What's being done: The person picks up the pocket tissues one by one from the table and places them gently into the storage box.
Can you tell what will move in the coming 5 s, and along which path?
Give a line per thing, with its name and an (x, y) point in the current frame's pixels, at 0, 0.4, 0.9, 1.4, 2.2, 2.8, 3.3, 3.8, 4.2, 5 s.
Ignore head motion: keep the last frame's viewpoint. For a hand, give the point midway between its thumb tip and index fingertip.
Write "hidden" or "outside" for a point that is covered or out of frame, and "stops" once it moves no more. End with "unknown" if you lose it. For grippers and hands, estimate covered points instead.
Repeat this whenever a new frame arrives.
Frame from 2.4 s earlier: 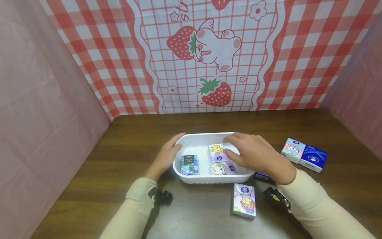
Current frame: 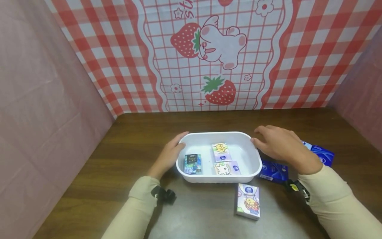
light blue cartoon tissue pack: (305, 146) (305, 146) (305, 146) (305, 146) (305, 146) (305, 146) (297, 156) (296, 156) (294, 156) (289, 154)
right hand: (254, 137) (263, 139) (269, 140) (273, 143) (280, 145) (285, 147) (287, 147) (287, 148) (286, 148) (284, 147)

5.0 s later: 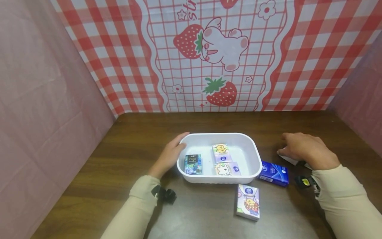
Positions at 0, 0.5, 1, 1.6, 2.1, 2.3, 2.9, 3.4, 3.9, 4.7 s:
light blue cartoon tissue pack: (290, 155) (287, 155) (283, 151) (278, 149) (275, 147) (273, 147) (269, 145) (267, 143) (265, 141) (261, 139)
right hand: (284, 149) (280, 148) (278, 142) (273, 140) (269, 139) (267, 139) (263, 138) (261, 136) (260, 135) (258, 134)

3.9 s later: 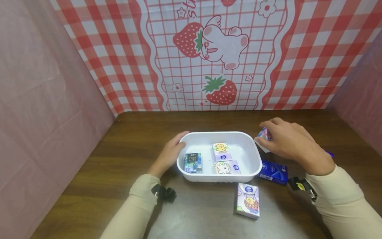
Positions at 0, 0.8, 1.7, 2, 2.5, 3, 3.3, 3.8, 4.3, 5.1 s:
light blue cartoon tissue pack: (265, 140) (261, 138) (252, 139) (247, 141) (244, 141) (242, 143) (241, 143) (239, 147) stops
right hand: (260, 133) (258, 133) (248, 136) (244, 139) (240, 142) (238, 144) (237, 146) (234, 149) (233, 151) (234, 153)

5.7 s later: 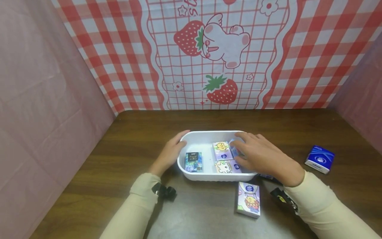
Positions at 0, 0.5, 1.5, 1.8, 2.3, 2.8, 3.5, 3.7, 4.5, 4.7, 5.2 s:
right hand: (235, 152) (236, 152) (240, 146) (244, 144) (251, 139) (266, 137) (274, 139) (277, 139) (290, 140) (292, 140) (297, 140)

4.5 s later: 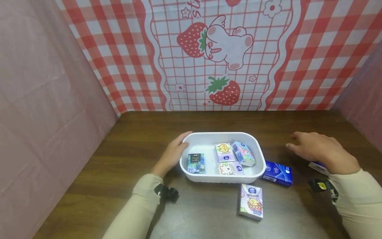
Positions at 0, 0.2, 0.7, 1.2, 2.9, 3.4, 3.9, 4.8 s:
dark blue tissue pack: (321, 164) (321, 164) (321, 164) (321, 164) (319, 163) (315, 160) (311, 157) (304, 154)
right hand: (293, 142) (295, 142) (300, 142) (310, 145) (316, 155) unknown

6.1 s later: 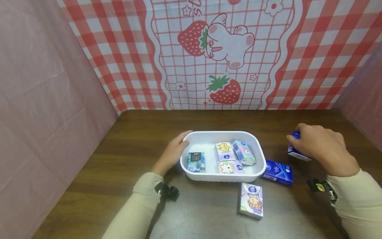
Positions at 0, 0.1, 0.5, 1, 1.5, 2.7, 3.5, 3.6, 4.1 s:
dark blue tissue pack: (300, 146) (299, 145) (296, 144) (294, 141) (293, 139) (275, 136) (263, 135) (260, 135) (252, 139)
right hand: (295, 136) (294, 135) (293, 134) (291, 131) (289, 128) (271, 125) (259, 126) (257, 127) (249, 131)

